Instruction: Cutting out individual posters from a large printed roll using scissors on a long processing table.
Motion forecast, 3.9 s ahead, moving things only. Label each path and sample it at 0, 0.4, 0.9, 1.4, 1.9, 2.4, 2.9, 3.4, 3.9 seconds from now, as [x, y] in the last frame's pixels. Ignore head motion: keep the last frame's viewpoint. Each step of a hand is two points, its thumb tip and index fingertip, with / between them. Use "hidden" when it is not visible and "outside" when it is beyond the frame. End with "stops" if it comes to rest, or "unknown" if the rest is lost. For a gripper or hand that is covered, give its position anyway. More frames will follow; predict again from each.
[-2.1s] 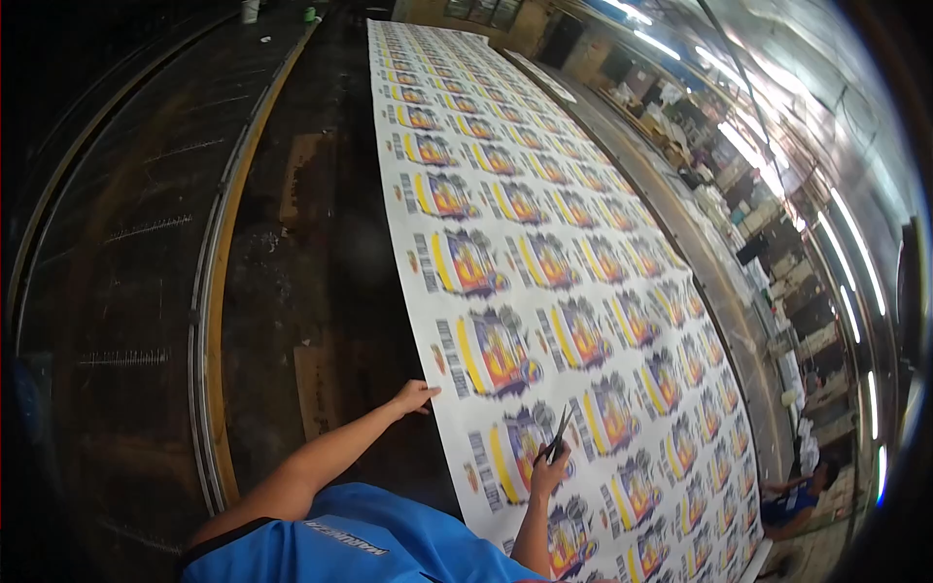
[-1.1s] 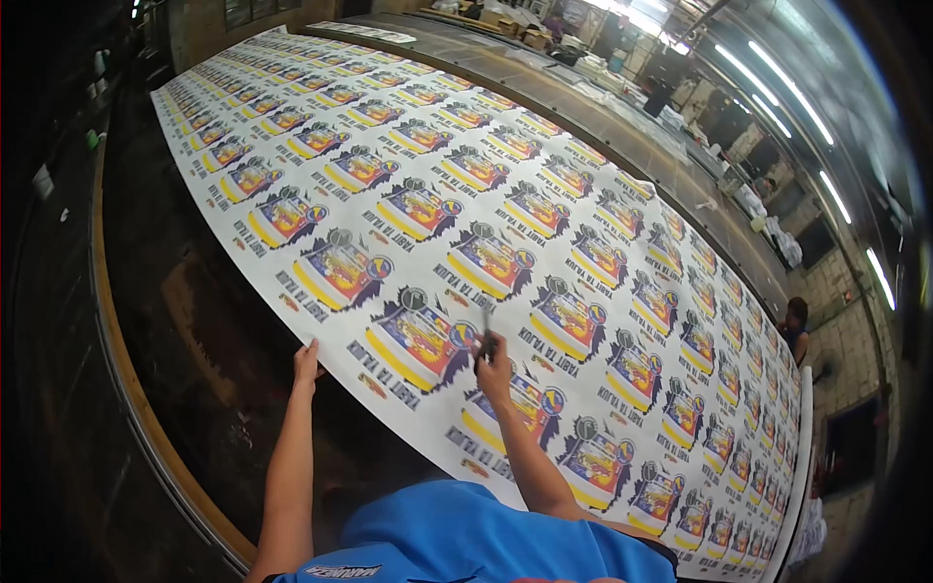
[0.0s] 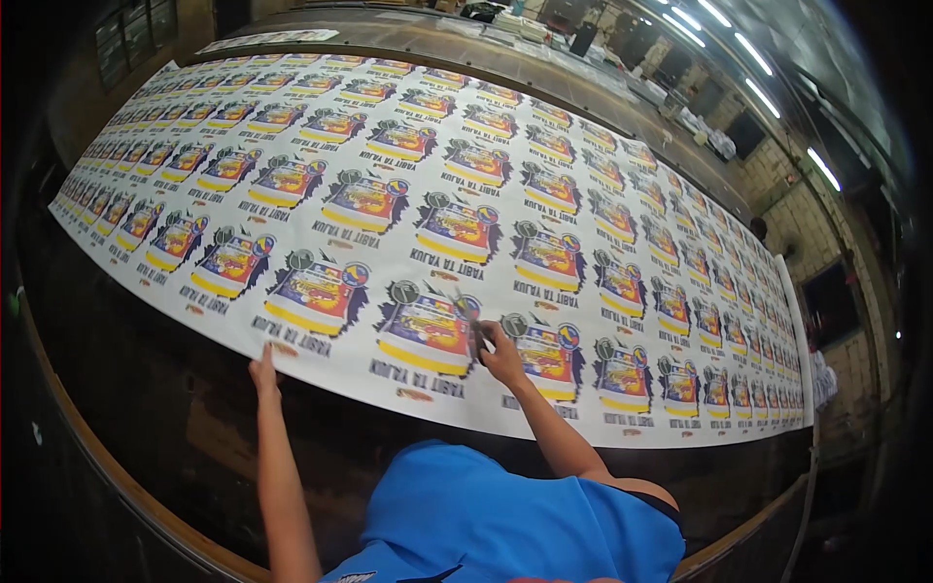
black-handled scissors: [477, 332] [347, 267] [287, 232] [265, 213] [122, 208] [124, 201] [116, 181] [37, 256] hidden
long printed poster sheet: [466, 211] [386, 195] [404, 195] stops
left hand: [278, 338]/[285, 342] [206, 321]/[213, 326] [46, 253]/[44, 243] unknown
right hand: [484, 342]/[492, 325] [340, 281]/[353, 268] [285, 246]/[292, 228] [258, 224]/[271, 214] [122, 214]/[124, 202] [122, 208]/[126, 195] [114, 184]/[118, 177] [39, 252]/[38, 252] unknown

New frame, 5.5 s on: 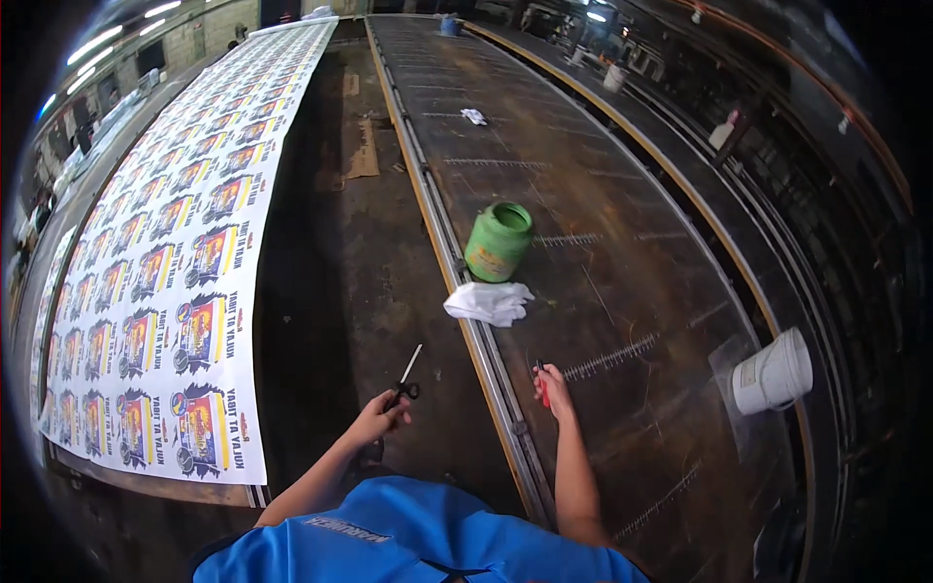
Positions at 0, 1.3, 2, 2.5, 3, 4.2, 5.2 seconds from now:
black-handled scissors: [402, 385] [507, 484] [516, 488] stops
red utility cutter: [544, 389] [579, 455] [576, 469] [552, 489] [565, 467] stops
small black cutter cap: [539, 364] [570, 444] [570, 458] stops
left hand: [405, 406]/[408, 407] [507, 494]/[498, 491] [519, 490]/[506, 494] stops
right hand: [539, 368]/[535, 370] [574, 447]/[570, 454] [572, 469]/[570, 463] [545, 488]/[547, 486] [563, 467]/[565, 465] stops

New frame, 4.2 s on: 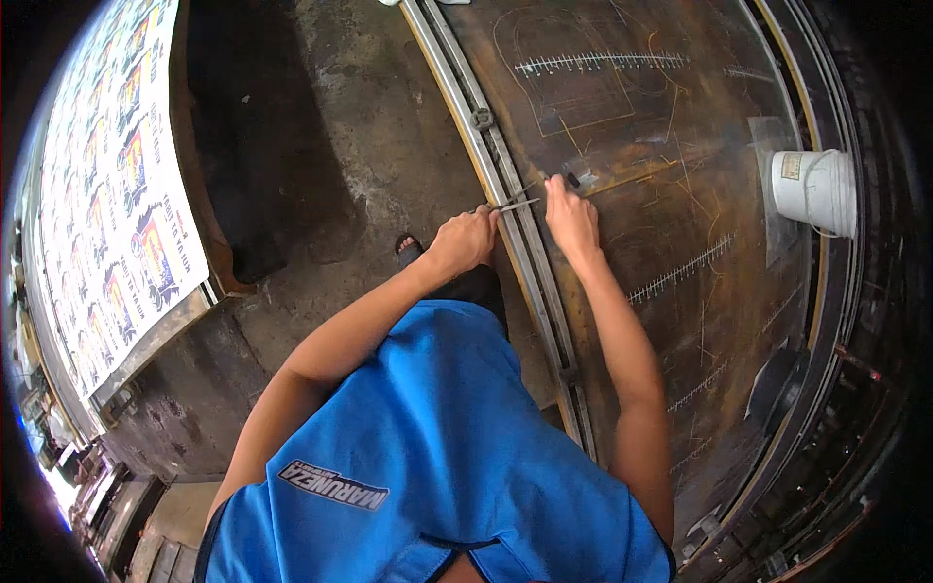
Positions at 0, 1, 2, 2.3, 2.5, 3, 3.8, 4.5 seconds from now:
red utility cutter: [554, 187] [555, 184] [555, 182] [528, 211] [561, 184] [556, 184] [533, 204] [556, 183]
right hand: [547, 189]/[554, 191] [553, 186]/[561, 191] [551, 186]/[559, 191] [528, 212]/[534, 210] [557, 188]/[566, 193] [552, 186]/[561, 192] [535, 208]/[542, 207] [555, 187]/[565, 192]

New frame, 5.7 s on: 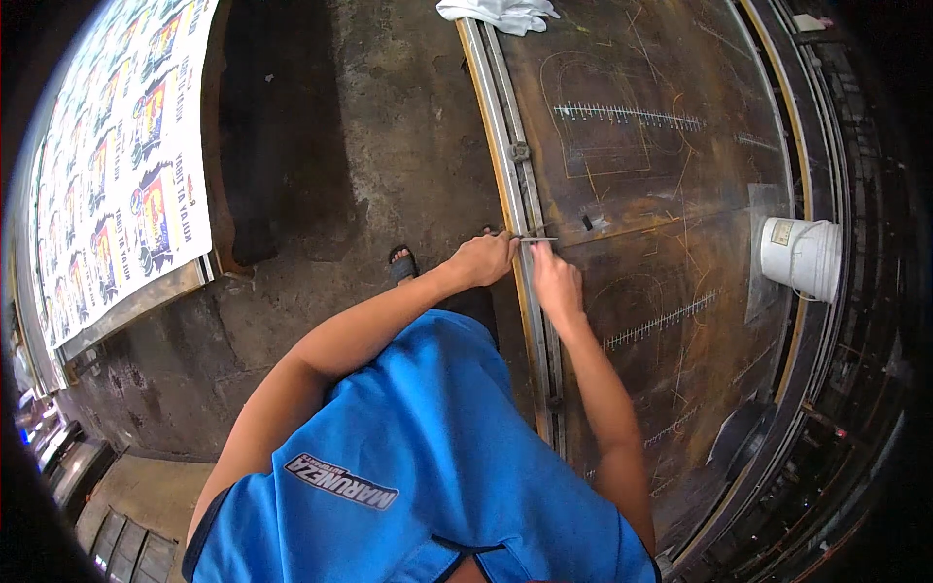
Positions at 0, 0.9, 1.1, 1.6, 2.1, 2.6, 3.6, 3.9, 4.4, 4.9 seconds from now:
black-handled scissors: [518, 239] [517, 238] [520, 238] [517, 238] [522, 238] [521, 237] [515, 242] [513, 230] [497, 263] [505, 241]
red utility cutter: [536, 249] [556, 233] [538, 245] [545, 244] [539, 247] [536, 245] [558, 258] [560, 264] [568, 276] [526, 251]
left hand: [517, 245]/[504, 246] [516, 242]/[503, 245] [518, 243]/[505, 246] [516, 243]/[503, 246] [518, 241]/[505, 245] [518, 241]/[504, 247] [511, 252]/[498, 248] [509, 249]/[502, 237] [481, 247]/[478, 263] [497, 256]/[485, 251]
right hand: [542, 249]/[547, 250] [556, 232]/[562, 238] [543, 241]/[549, 244] [545, 244]/[550, 244] [540, 250]/[546, 252] [538, 246]/[545, 249] [567, 241]/[547, 253] [543, 258]/[545, 260] [551, 269]/[557, 265] [530, 251]/[534, 255]

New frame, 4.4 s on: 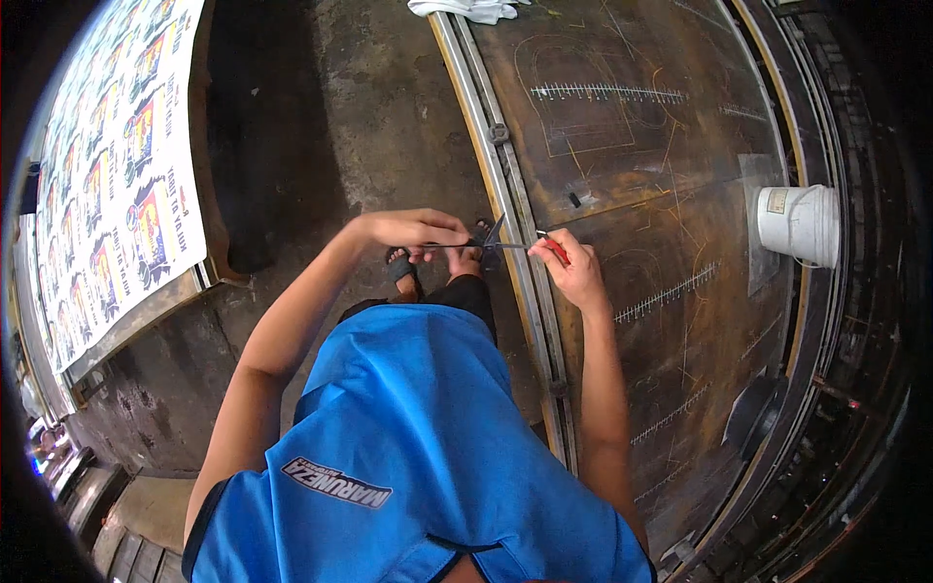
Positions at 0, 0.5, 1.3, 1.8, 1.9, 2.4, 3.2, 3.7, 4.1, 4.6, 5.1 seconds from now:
black-handled scissors: [483, 243] [491, 223] [498, 223] [500, 223] [498, 223] [498, 221] [500, 223] [498, 224] [490, 205] [499, 168] [463, 136]
red utility cutter: [557, 251] [514, 232] [528, 223] [522, 233] [524, 229] [515, 232] [551, 204] [582, 201] [582, 210] [531, 217] [505, 204]
small black cutter cap: [574, 200] [574, 200] [574, 200] [574, 200] [574, 200] [574, 200] [574, 200] [574, 198] [570, 202] [509, 206] [484, 177]
left hand: [464, 227]/[464, 245] [484, 238]/[473, 235] [489, 240]/[477, 237] [489, 241]/[477, 237] [488, 242]/[476, 238] [487, 239]/[481, 227] [490, 241]/[482, 228] [486, 246]/[480, 234] [497, 235]/[482, 240] [507, 192]/[501, 197] [475, 163]/[475, 172]
right hand: [539, 244]/[545, 240] [517, 231]/[522, 235] [529, 225]/[535, 227] [520, 237]/[528, 239] [525, 234]/[532, 236] [517, 232]/[522, 231] [545, 205]/[552, 208] [578, 202]/[586, 206] [568, 209]/[577, 213] [509, 213]/[514, 219] [502, 204]/[490, 220]

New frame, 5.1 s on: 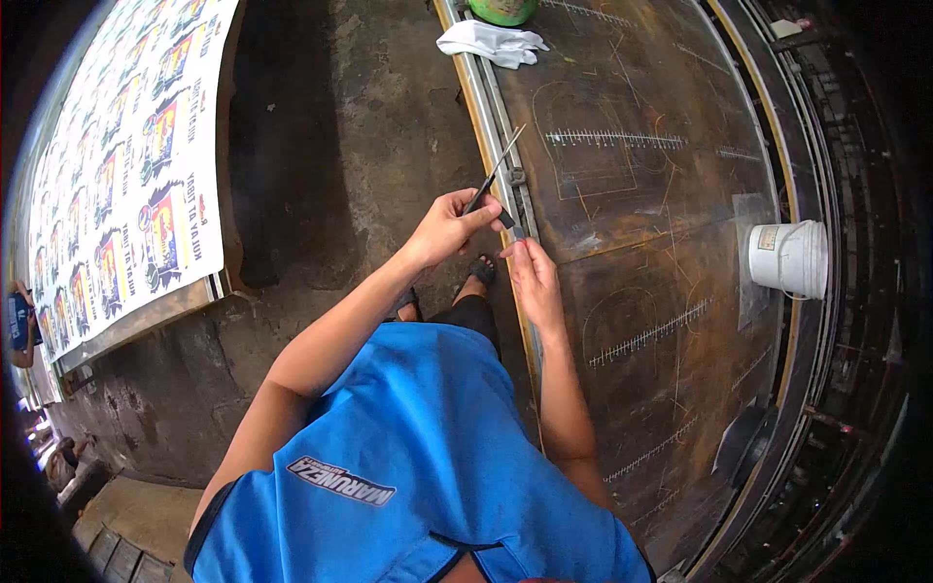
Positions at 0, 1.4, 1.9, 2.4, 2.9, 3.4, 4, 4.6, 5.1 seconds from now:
black-handled scissors: [488, 181] [453, 128] [346, 77] [225, 121] [244, 114] [223, 133] [215, 134] [195, 146] [206, 141]
long printed poster sheet: [124, 168] [124, 168] [124, 168] [124, 168] [124, 168] [128, 118] [121, 121] [106, 127] [116, 130]
red utility cutter: [520, 245] [568, 206] hidden hidden hidden hidden hidden hidden hidden
small black cutter cap: [506, 220] [560, 186] hidden hidden hidden hidden hidden hidden hidden
left hand: [499, 207]/[497, 214] [454, 133]/[457, 163] [345, 83]/[363, 82] [223, 118]/[239, 102] [201, 180]/[219, 166] [204, 175]/[230, 166] [206, 167]/[223, 159] [198, 166]/[214, 158] [205, 166]/[224, 157]
right hand: [519, 245]/[506, 259] [562, 200]/[570, 186] [372, 91]/[360, 72] [248, 97]/[242, 112] [247, 105]/[252, 120] [221, 123]/[235, 136] [214, 125]/[225, 138] [194, 139]/[197, 148] [207, 134]/[209, 142]

